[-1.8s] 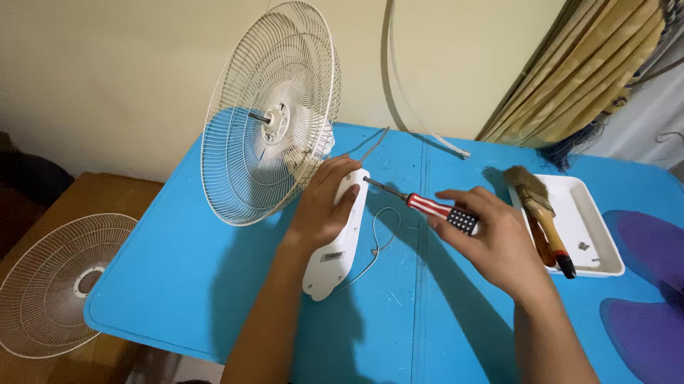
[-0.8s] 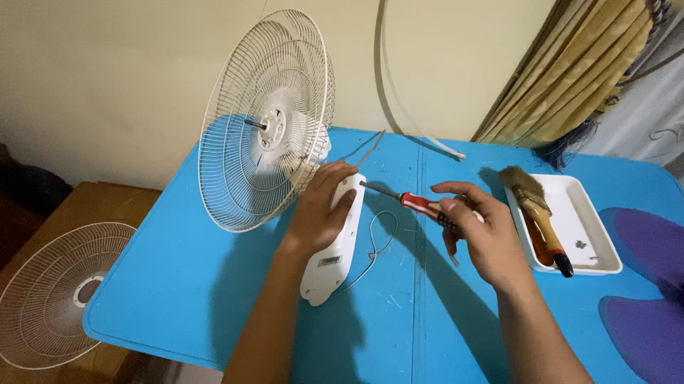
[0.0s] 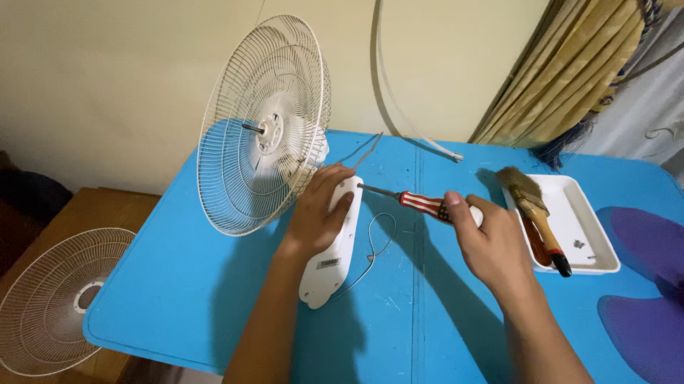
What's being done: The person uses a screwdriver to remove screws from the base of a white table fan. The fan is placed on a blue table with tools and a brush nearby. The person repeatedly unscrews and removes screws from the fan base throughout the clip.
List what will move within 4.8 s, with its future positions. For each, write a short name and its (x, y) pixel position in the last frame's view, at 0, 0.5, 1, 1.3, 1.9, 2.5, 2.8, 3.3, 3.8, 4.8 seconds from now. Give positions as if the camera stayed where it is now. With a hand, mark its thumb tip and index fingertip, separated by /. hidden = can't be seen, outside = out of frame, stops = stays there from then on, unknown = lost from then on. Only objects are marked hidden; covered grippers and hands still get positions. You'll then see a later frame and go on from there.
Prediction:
right hand: (446, 199)/(458, 218) (447, 201)/(457, 221) (435, 207)/(446, 223) (428, 217)/(448, 230) (440, 212)/(457, 212) (435, 221)/(449, 196) (449, 200)/(455, 236) (454, 195)/(455, 225) (447, 201)/(452, 219) (458, 194)/(448, 213)

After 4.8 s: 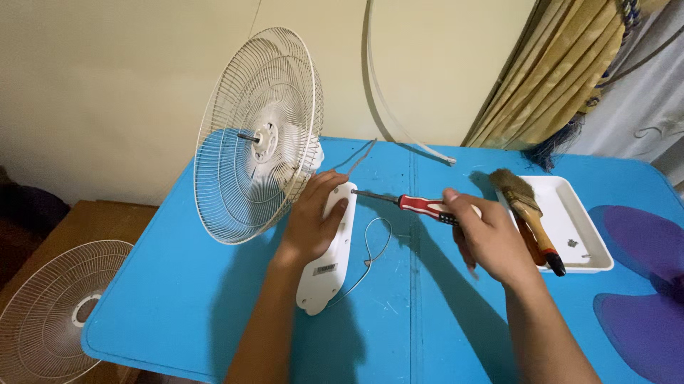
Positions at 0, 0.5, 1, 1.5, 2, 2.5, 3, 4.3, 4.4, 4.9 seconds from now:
left hand: (344, 201)/(344, 178) (344, 202)/(345, 179) (345, 202)/(345, 179) (345, 201)/(345, 179) (346, 200)/(345, 179) (345, 202)/(345, 179) (345, 201)/(345, 178) (350, 206)/(357, 192) stops
right hand: (449, 197)/(441, 215) (440, 202)/(427, 194) (455, 193)/(456, 240) (452, 192)/(440, 217) (437, 205)/(448, 222) (438, 217)/(442, 223) (437, 215)/(444, 222) (445, 206)/(427, 210) stops

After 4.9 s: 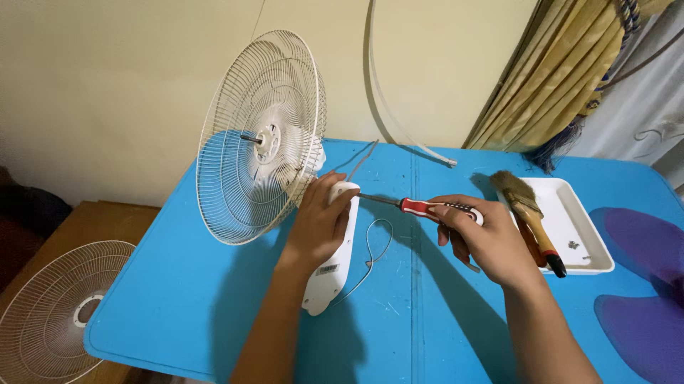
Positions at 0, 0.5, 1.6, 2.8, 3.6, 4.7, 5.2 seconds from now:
flag-pattern screwdriver: (418, 208) (417, 210) (429, 214) (447, 220) (625, 205) (516, 237) (424, 240)
white table fan: (284, 163) (285, 163) (291, 161) (301, 165) (359, 165) (359, 165) (298, 167)
left hand: (349, 207)/(356, 191) (349, 206)/(356, 189) (357, 197)/(360, 193) (387, 196)/(392, 194) (514, 233)/(526, 233) (465, 219)/(469, 202) (353, 249)/(328, 206)
right hand: (441, 207)/(424, 209) (433, 221)/(425, 207) (445, 217)/(438, 212) (458, 218)/(457, 215) (659, 218)/(638, 213) (551, 247)/(527, 241) (460, 238)/(435, 239)

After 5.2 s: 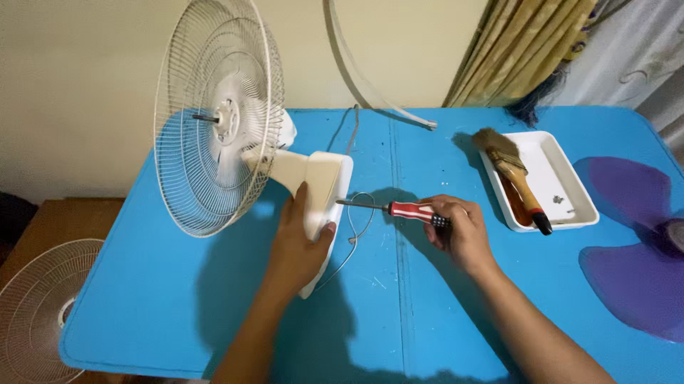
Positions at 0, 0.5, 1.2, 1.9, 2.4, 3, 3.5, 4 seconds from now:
flag-pattern screwdriver: (405, 211) (397, 219) (391, 220) (393, 197) (391, 205) stops
white table fan: (254, 145) (246, 140) (238, 140) stops
left hand: (331, 228)/(300, 185) (330, 212)/(301, 178) (324, 213)/(312, 180) (329, 206)/(313, 175) stops
right hand: (442, 205)/(417, 208) (431, 216)/(407, 217) (411, 237)/(404, 216) (415, 197)/(404, 194) (413, 203)/(404, 207) (409, 207)/(406, 191) (430, 190)/(417, 229) (410, 225)/(421, 208)

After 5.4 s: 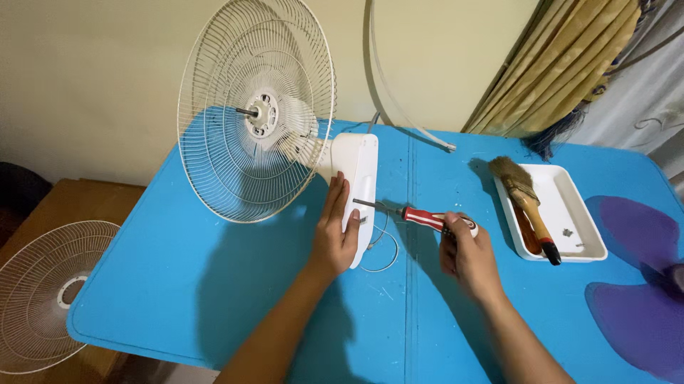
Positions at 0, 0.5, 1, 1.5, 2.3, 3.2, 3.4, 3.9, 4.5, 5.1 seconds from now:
right hand: (457, 216)/(448, 239) (445, 222)/(435, 237) (456, 232)/(442, 249) (439, 231)/(441, 232) (454, 218)/(436, 221) (449, 221)/(432, 237) (458, 219)/(444, 252) (470, 211)/(450, 245) (443, 235)/(440, 215) (450, 225)/(437, 216)

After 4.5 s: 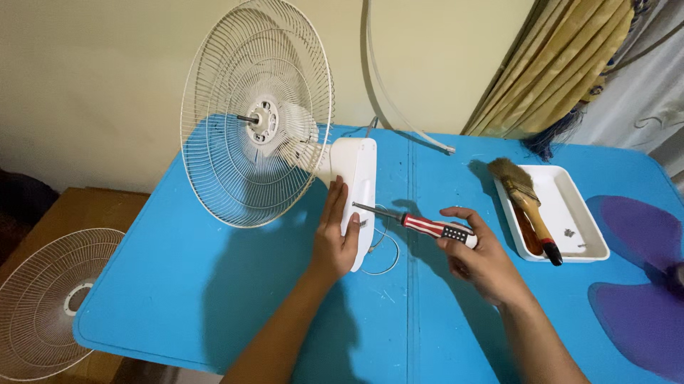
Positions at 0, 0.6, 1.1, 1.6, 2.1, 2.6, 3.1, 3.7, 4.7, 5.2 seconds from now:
left hand: (355, 216)/(345, 185) (353, 216)/(344, 186) (353, 215)/(343, 186) (353, 215)/(343, 186) (353, 215)/(343, 185) (352, 215)/(342, 185) (353, 215)/(343, 187) (355, 220)/(355, 202) stops
right hand: (442, 236)/(439, 217) (448, 226)/(436, 217) (443, 230)/(435, 213) (452, 224)/(436, 219) (451, 223)/(439, 255) (455, 217)/(446, 246) (450, 229)/(437, 219) (459, 216)/(433, 223) (448, 226)/(427, 229) (455, 217)/(423, 223)

